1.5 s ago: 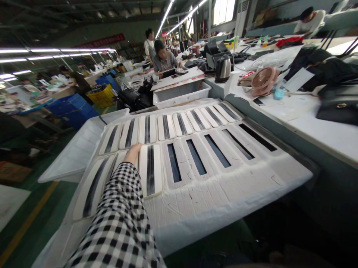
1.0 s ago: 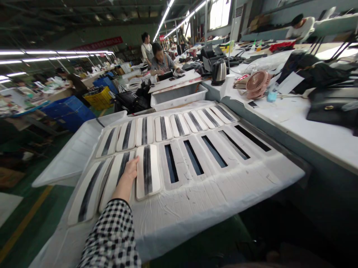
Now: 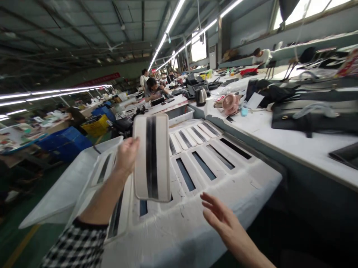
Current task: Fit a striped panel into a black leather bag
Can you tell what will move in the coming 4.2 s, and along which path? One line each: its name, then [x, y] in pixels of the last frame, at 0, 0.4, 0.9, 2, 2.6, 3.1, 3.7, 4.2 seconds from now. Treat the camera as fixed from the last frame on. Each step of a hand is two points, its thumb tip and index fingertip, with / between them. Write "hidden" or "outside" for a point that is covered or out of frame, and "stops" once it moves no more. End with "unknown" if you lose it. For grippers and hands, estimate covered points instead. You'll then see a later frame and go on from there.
white panel with dark stripe: [152, 157] [282, 214] hidden hidden hidden hidden hidden hidden
left hand: [152, 140]/[149, 147] [281, 166]/[285, 171] unknown
right hand: [205, 211]/[203, 195] [335, 214]/[303, 204] unknown

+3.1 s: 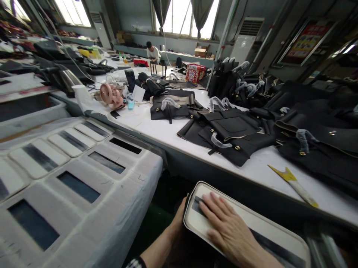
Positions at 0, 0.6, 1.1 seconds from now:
left hand: [191, 194]/[200, 197] [189, 190]/[200, 191] [193, 196]/[195, 189]
right hand: [210, 228]/[203, 203] [202, 227]/[199, 199] [203, 225]/[200, 199]

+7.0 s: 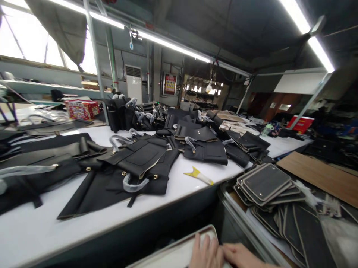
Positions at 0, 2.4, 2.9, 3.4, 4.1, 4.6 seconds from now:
white panel with dark stripe: [176, 258] [205, 252] [205, 254] outside outside outside
black leather bag: [168, 249] [189, 228] [183, 243] [173, 244] [164, 253] [158, 254]
left hand: [221, 256]/[219, 250] [195, 244]/[200, 231] [199, 250]/[203, 236] [201, 249]/[203, 233] outside/[148, 255] outside/[150, 256]

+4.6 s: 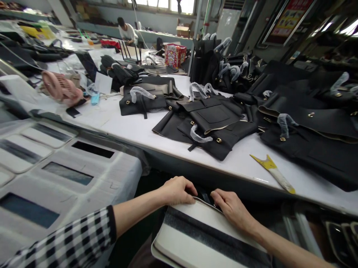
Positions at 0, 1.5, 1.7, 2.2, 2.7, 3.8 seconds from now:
white panel with dark stripe: [210, 237] [212, 238] [214, 240] [212, 241] [207, 244] [190, 235]
black leather bag: [204, 201] [215, 204] [217, 205] [213, 206] [201, 202] [157, 225]
left hand: [194, 203]/[197, 196] [202, 204]/[213, 205] [207, 205]/[214, 206] [210, 210]/[212, 211] [194, 203]/[198, 199] [175, 198]/[181, 194]
right hand: [212, 190]/[217, 205] [221, 185]/[219, 200] [219, 189]/[221, 204] [213, 190]/[215, 206] [206, 189]/[204, 200] [185, 188]/[186, 199]

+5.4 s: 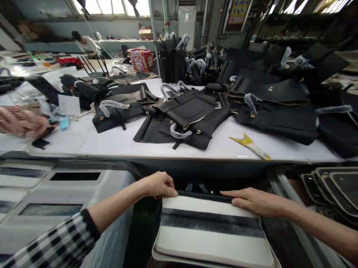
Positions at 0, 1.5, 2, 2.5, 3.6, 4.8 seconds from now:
white panel with dark stripe: [211, 223] [210, 230] [211, 227] [204, 219] [211, 226] [209, 228]
black leather bag: [204, 196] [202, 208] [207, 204] [201, 196] outside [195, 267]
left hand: [177, 195]/[173, 194] [253, 267]/outside [250, 261]/outside [246, 256]/[246, 267] [213, 265]/outside [172, 261]/[174, 263]

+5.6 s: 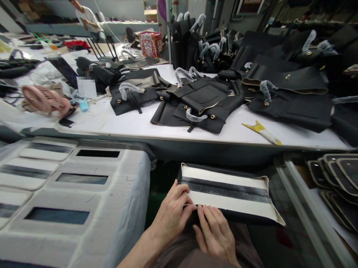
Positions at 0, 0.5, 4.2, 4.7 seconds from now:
white panel with dark stripe: [227, 191] [229, 192] [241, 203] [239, 202]
black leather bag: [238, 218] [240, 220] [247, 219] [246, 217]
left hand: [191, 205]/[192, 207] [183, 205]/[182, 207] [313, 229]/[298, 230] [295, 227]/[290, 222]

